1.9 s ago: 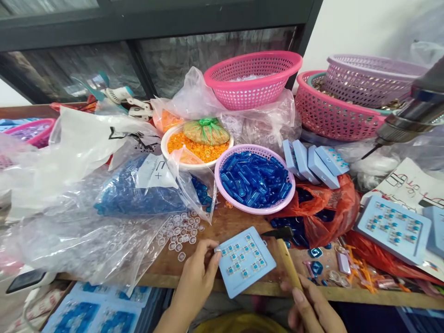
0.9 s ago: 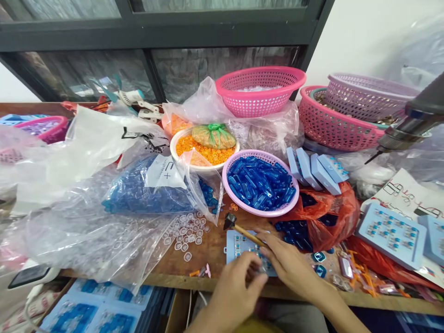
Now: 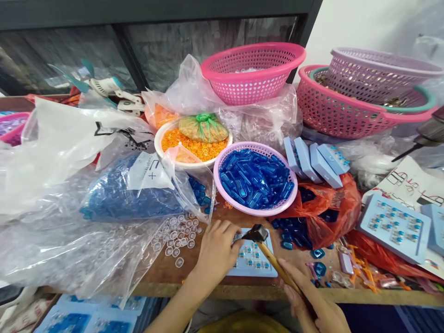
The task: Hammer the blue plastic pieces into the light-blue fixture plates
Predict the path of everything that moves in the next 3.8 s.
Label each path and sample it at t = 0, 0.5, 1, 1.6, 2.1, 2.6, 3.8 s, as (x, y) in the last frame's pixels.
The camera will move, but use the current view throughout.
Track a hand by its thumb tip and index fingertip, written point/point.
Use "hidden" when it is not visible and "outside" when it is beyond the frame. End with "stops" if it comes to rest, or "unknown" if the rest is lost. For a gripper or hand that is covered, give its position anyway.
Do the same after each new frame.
wooden-handled hammer: (271, 258) (278, 257) (276, 256) (275, 255) (279, 255) (282, 255) (276, 257)
small clear plastic cap: hidden hidden hidden hidden hidden (208, 277) (218, 241)
left hand: (238, 240)/(240, 235) (241, 239)/(244, 235) (236, 244)/(238, 234) (190, 254)/(197, 246) (227, 240)/(234, 240) (216, 276)/(216, 271) (216, 243)/(218, 240)

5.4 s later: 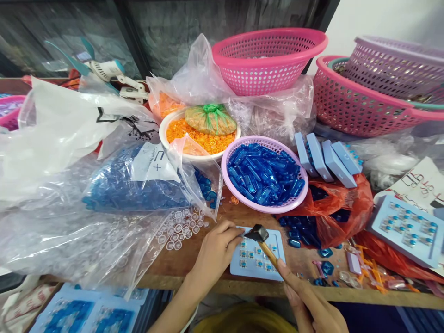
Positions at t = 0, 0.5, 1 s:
left hand: (239, 236)/(247, 234) (239, 235)/(248, 232) (193, 231)/(197, 231)
right hand: (289, 295)/(281, 264) (290, 294)/(282, 264) (288, 286)/(282, 258)

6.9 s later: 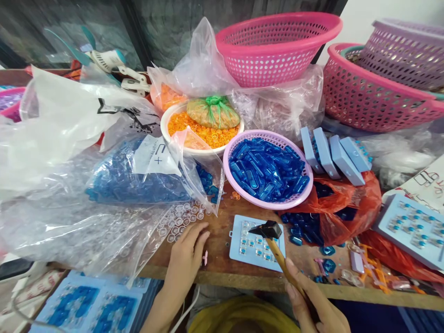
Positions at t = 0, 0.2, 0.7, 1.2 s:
wooden-handled hammer: hidden (281, 255) (288, 265) (281, 266)
small clear plastic cap: hidden (207, 235) (245, 240) hidden
left hand: (204, 233)/(209, 227) (204, 237)/(204, 233) (241, 240)/(245, 241) (239, 239)/(244, 240)

